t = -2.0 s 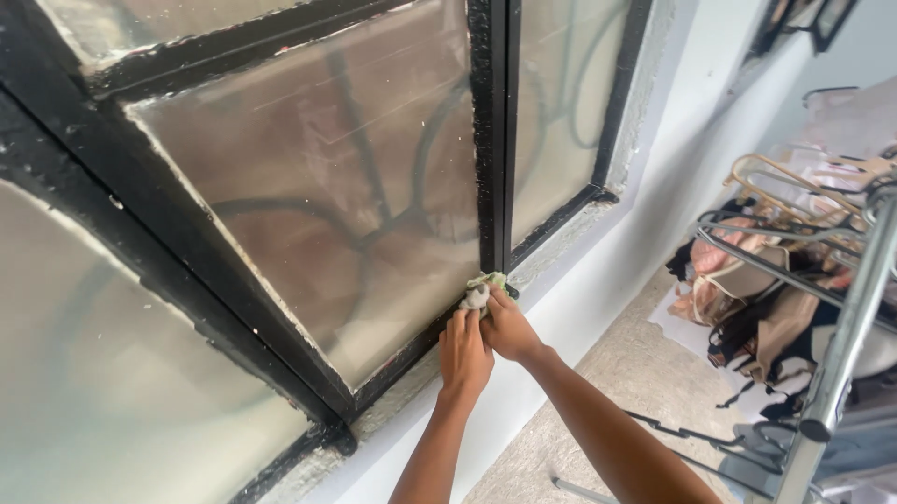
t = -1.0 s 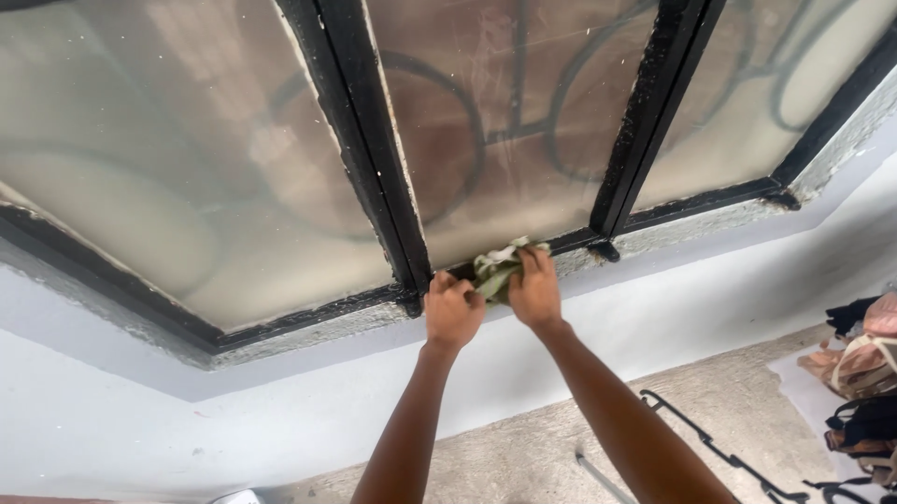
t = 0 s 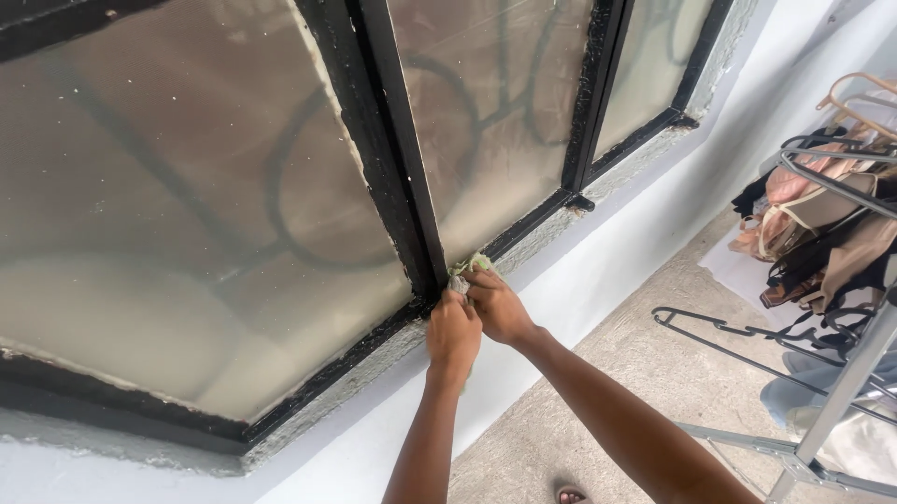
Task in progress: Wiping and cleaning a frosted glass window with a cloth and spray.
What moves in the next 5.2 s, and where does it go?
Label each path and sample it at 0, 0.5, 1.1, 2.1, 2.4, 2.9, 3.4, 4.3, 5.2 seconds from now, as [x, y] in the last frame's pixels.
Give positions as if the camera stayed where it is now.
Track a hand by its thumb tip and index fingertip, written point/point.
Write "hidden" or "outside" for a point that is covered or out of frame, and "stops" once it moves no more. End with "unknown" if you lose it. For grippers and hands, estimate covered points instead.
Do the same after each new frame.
green and white striped cloth: [467, 273] [451, 265] [441, 199] [372, 133] [346, 53] [394, 185] [440, 177] [494, 139] [506, 121]
left hand: [471, 304]/[464, 303] [438, 263]/[433, 261] [457, 218]/[457, 211] [407, 154]/[399, 129] [397, 117]/[384, 80] [423, 218]/[419, 187] [464, 213]/[448, 185] [518, 160]/[497, 145] [539, 151]/[528, 109]
right hand: [468, 302]/[469, 299] [463, 274]/[462, 252] [464, 219]/[471, 181] [416, 141]/[414, 94] [395, 86]/[387, 30] [422, 211]/[409, 163] [456, 213]/[445, 161] [525, 152]/[529, 94] [549, 119]/[564, 55]

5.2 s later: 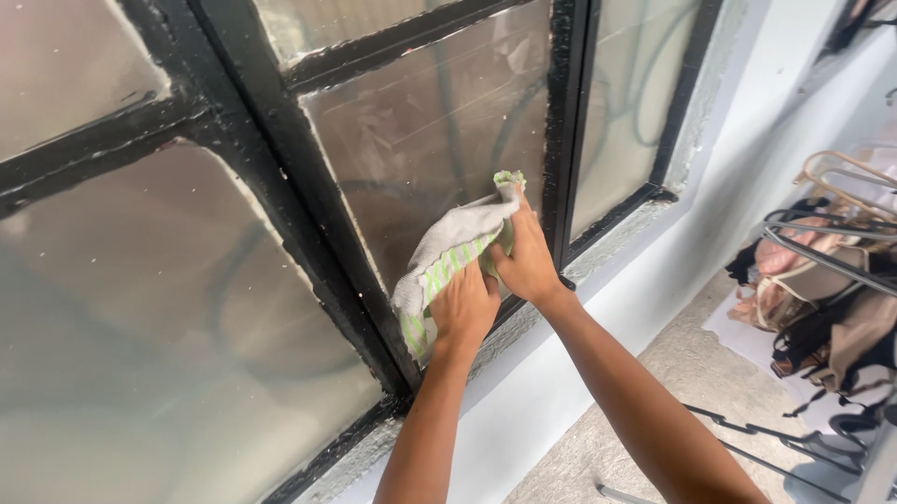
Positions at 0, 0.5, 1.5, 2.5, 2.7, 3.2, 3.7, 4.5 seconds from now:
green and white striped cloth: [453, 246] [473, 207] [464, 195] [453, 248] [423, 228] [449, 312] [503, 312] [439, 349]
left hand: [490, 274]/[474, 235] [512, 219]/[500, 181] [495, 195]/[472, 187] [468, 268]/[449, 245] [445, 258]/[423, 230] [465, 337]/[460, 308] [515, 333]/[509, 308] [465, 390]/[431, 363]
right hand: [497, 243]/[505, 185] [517, 208]/[526, 150] [511, 180]/[512, 125] [488, 229]/[506, 178] [454, 237]/[489, 185] [469, 305]/[480, 289] [524, 306]/[526, 283] [449, 368]/[465, 323]

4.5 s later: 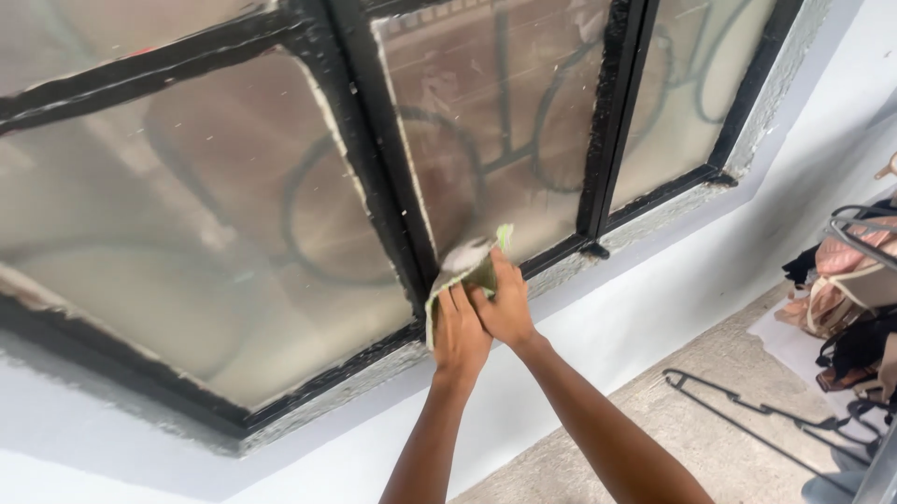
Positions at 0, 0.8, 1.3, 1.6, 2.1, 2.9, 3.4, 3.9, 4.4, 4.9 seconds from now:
green and white striped cloth: [468, 266] [332, 273] [292, 258] [308, 280] [274, 257] [289, 256] [261, 223] [196, 216] [179, 223] [191, 202]
left hand: [487, 305]/[459, 275] [365, 303]/[332, 267] [322, 284]/[311, 270] [334, 314]/[324, 295] [254, 286]/[222, 248] [262, 264]/[237, 221] [222, 237]/[185, 188] [174, 235]/[121, 187] [161, 258]/[93, 211] [178, 216]/[83, 179]
right hand: [475, 285]/[496, 247] [365, 308]/[355, 266] [310, 278]/[332, 267] [311, 288]/[329, 268] [313, 252]/[330, 223] [315, 242]/[338, 225] [294, 197]/[323, 172] [214, 197]/[247, 158] [193, 203]/[218, 168] [221, 190]/[245, 149]

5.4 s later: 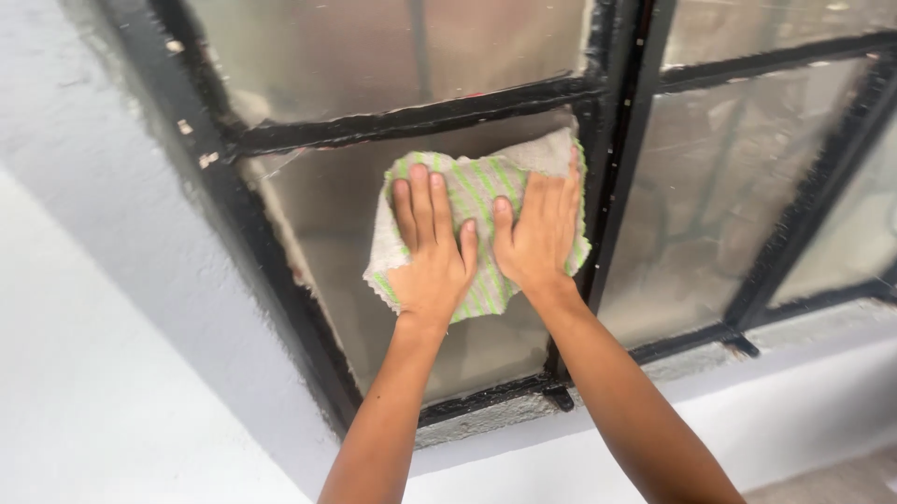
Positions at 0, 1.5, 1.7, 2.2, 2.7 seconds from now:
green and white striped cloth: [479, 221] [456, 226] [484, 219] [522, 269] [519, 255]
left hand: [467, 220]/[429, 177] [450, 222]/[397, 175] [477, 217]/[435, 164] [513, 267]/[492, 228] [503, 255]/[476, 218]
right hand: [499, 199]/[531, 174] [481, 217]/[509, 203] [510, 203]/[540, 179] [541, 261]/[564, 244] [538, 235]/[563, 220]

